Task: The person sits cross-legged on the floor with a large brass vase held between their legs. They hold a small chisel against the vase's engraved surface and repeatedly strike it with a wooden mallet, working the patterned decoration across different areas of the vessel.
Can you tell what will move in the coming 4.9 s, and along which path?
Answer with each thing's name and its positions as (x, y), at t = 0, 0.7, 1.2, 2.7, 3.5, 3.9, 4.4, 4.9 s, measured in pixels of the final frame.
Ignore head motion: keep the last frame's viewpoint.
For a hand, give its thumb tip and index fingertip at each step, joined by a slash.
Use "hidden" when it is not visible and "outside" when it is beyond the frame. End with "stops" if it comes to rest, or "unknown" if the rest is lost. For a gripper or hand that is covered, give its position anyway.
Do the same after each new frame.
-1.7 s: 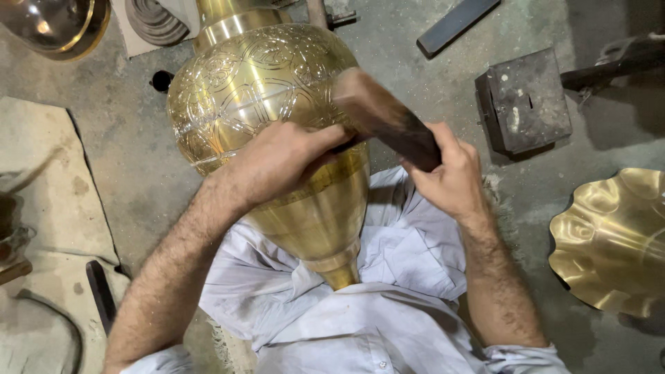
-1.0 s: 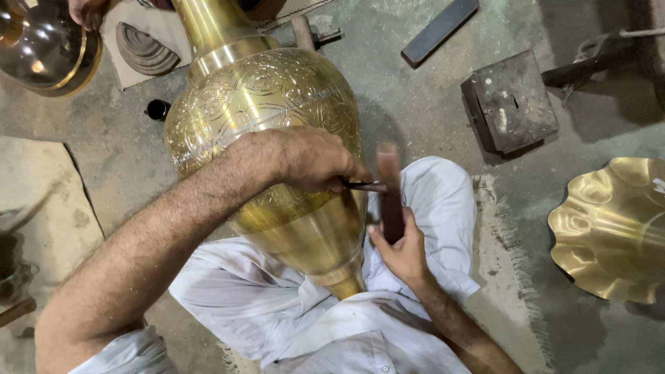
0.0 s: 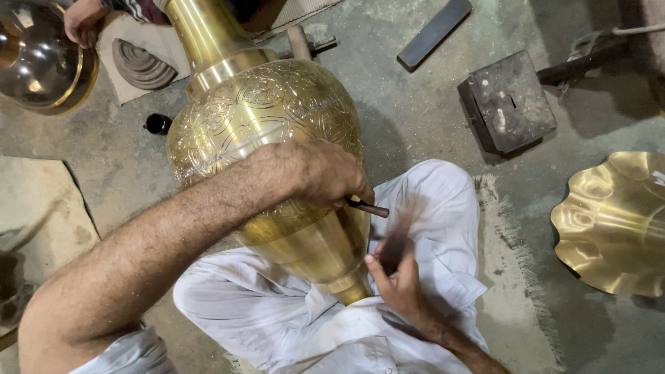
wooden mallet stick: (400, 237) (380, 222) (426, 235) (412, 220) (370, 151) (370, 134) (385, 172) (387, 186)
small metal chisel: (365, 207) (365, 196) (366, 206) (360, 192) (297, 185) (249, 192) (266, 189) (336, 165)
left hand: (341, 211)/(372, 208) (343, 208)/(375, 197) (341, 215)/(375, 208) (336, 203)/(357, 192) (306, 195)/(307, 166) (263, 198)/(248, 183) (280, 201)/(260, 174) (322, 188)/(332, 159)
right hand: (362, 250)/(376, 234) (359, 251)/(371, 221) (365, 240)/(381, 226) (371, 242)/(391, 215) (410, 173)/(400, 132) (406, 166)/(408, 126) (399, 230)/(412, 173) (393, 233)/(408, 188)

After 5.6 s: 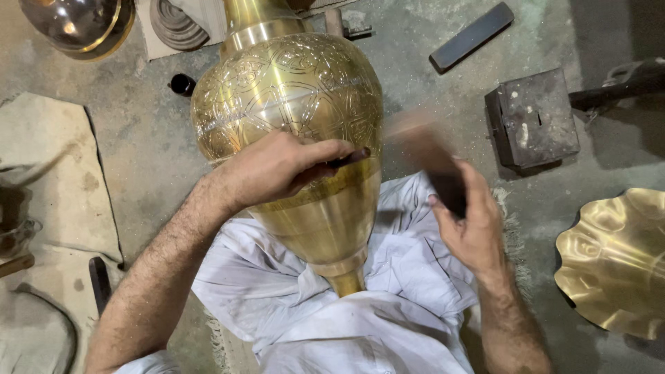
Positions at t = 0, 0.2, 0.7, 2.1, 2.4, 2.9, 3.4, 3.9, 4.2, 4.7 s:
wooden mallet stick: (436, 168) (449, 136) (355, 128) (329, 146) (323, 186) (275, 160) (297, 147) (393, 115) (406, 149) (414, 162)
small metal chisel: (347, 159) (332, 154) (308, 162) (294, 199) (295, 197) (298, 193) (315, 174) (335, 152) (346, 156) (355, 166)
left hand: (328, 175)/(351, 151) (325, 174)/(336, 146) (312, 170)/(310, 144) (313, 191)/(272, 192) (317, 192)/(289, 186) (313, 180)/(304, 170) (316, 174)/(307, 168) (332, 172)/(340, 144) (325, 180)/(352, 146) (338, 180)/(366, 158)
right hand: (434, 200)/(458, 161) (436, 179)/(472, 130) (416, 126)/(391, 95) (340, 143)/(304, 114) (307, 195)/(268, 176) (336, 126)/(281, 103) (365, 126)/(336, 93) (419, 148)/(425, 98) (418, 188)/(433, 149) (435, 186)/(449, 150)

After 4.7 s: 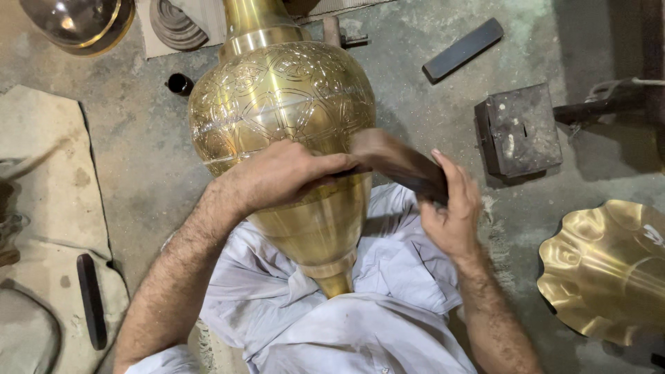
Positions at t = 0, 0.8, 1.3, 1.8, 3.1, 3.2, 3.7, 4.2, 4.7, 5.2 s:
wooden mallet stick: (405, 168) (394, 179) (382, 90) (328, 96) (320, 100) (342, 125) (306, 152) (365, 135) (401, 127) (413, 150)
small metal chisel: (348, 170) (306, 134) (289, 153) (295, 152) (309, 153) (305, 163) (287, 192) (278, 168) (319, 157) (341, 162)
left hand: (331, 183)/(358, 162) (311, 158)/(316, 124) (296, 170)/(290, 143) (303, 172)/(297, 144) (305, 174)/(307, 146) (305, 175)/(308, 160) (303, 183)/(293, 172) (291, 178)/(276, 153) (318, 178)/(318, 149) (322, 185)/(341, 156)
right hand: (425, 192)/(439, 157) (386, 210)/(408, 179) (403, 138)/(421, 73) (381, 135)/(364, 63) (382, 133)/(345, 79) (384, 134)/(338, 88) (365, 140)/(313, 112) (405, 160)/(386, 106) (417, 167)/(427, 112) (411, 182)/(433, 138)

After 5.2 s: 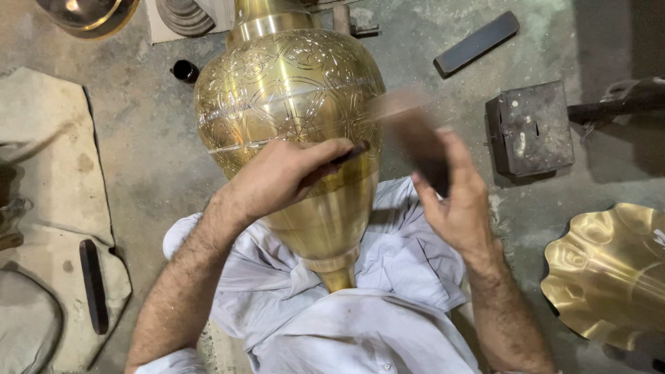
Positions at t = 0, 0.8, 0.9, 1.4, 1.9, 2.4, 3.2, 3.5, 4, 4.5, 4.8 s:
wooden mallet stick: (421, 145) (409, 195) (385, 190) (451, 197) (403, 146) (388, 119) (371, 133) (402, 150) (412, 185) (435, 173) (397, 182)
small metal chisel: (348, 155) (361, 178) (362, 167) (360, 175) (313, 169) (286, 180) (312, 168) (344, 160) (360, 178) (361, 157) (359, 153)
left hand: (327, 178)/(348, 149) (331, 180)/(367, 178) (336, 169)/(372, 159) (335, 174)/(366, 167) (316, 178)/(322, 152) (306, 184)/(286, 172) (314, 175)/(315, 158) (318, 180)/(346, 150) (335, 183)/(363, 173) (342, 172)/(371, 149) (341, 167)/(347, 154)
right hand: (418, 178)/(442, 134) (383, 215)/(415, 184) (382, 214)/(409, 179) (417, 206)/(445, 180) (428, 165)/(436, 110) (389, 119)/(347, 80) (420, 147)/(402, 97) (412, 186)/(432, 143) (393, 211)/(423, 179) (411, 204)/(442, 169) (384, 214)/(409, 179)

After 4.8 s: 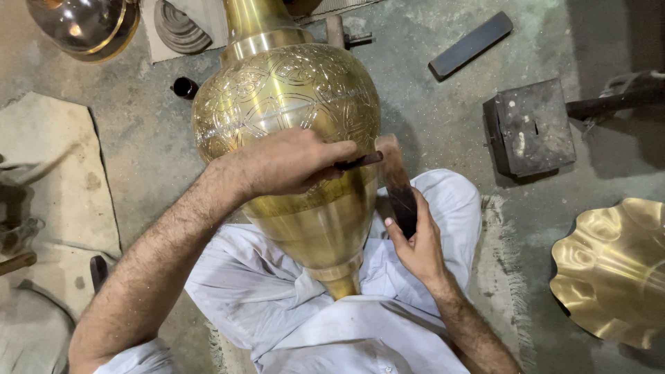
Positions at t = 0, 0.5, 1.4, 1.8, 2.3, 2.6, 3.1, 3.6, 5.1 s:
wooden mallet stick: (398, 187) (407, 171) (396, 135) (356, 128) (362, 128) (389, 127) (418, 184) (391, 182) (399, 151)
small metal chisel: (357, 161) (351, 168) (341, 156) (312, 157) (312, 164) (331, 157) (352, 176) (335, 149) (296, 187)
left hand: (340, 177)/(345, 163) (339, 178)/(352, 165) (328, 175)/(345, 149) (306, 175)/(310, 145) (309, 178)/(308, 144) (324, 180)/(331, 152) (332, 187)/(359, 168) (331, 166)/(339, 145) (309, 180)/(302, 172)
right hand: (387, 220)/(410, 183) (418, 199)/(439, 165) (410, 172)/(435, 127) (404, 149)/(395, 92) (402, 144)/(377, 95) (413, 168)/(405, 118) (411, 197)/(445, 163) (391, 213)/(410, 173) (425, 149)/(405, 113)

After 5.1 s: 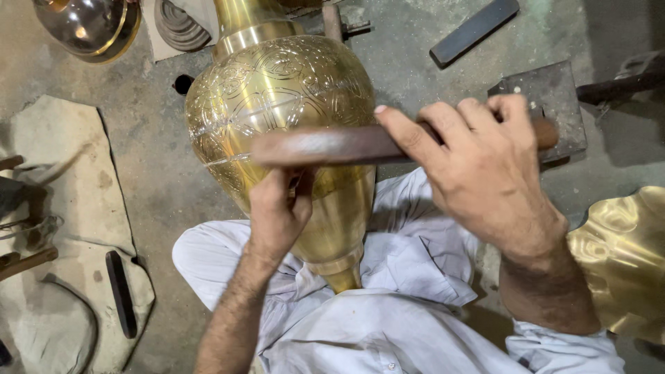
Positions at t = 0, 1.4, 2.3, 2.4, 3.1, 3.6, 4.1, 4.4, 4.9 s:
wooden mallet stick: (390, 143) (403, 139) (331, 88) (353, 142) (391, 153) (432, 211) (374, 164) (375, 97) (321, 111)
small metal chisel: (294, 182) (342, 147) (289, 166) (284, 186) (340, 164) (355, 189) (308, 156) (303, 161) (293, 167)
left hand: (307, 174)/(299, 166) (328, 163)/(347, 135) (294, 178)/(284, 158) (299, 178)/(291, 163) (318, 182)/(346, 153) (334, 179)/(350, 181) (311, 169)/(317, 141) (302, 180)/(298, 153) (299, 177)/(288, 158)
right hand: (418, 140)/(392, 103) (408, 174)/(432, 128) (384, 142)/(369, 77) (377, 139)/(336, 102) (396, 171)/(428, 131) (382, 203)/(413, 183) (385, 189)/(402, 148) (404, 159)/(409, 95) (377, 140)/(355, 74)

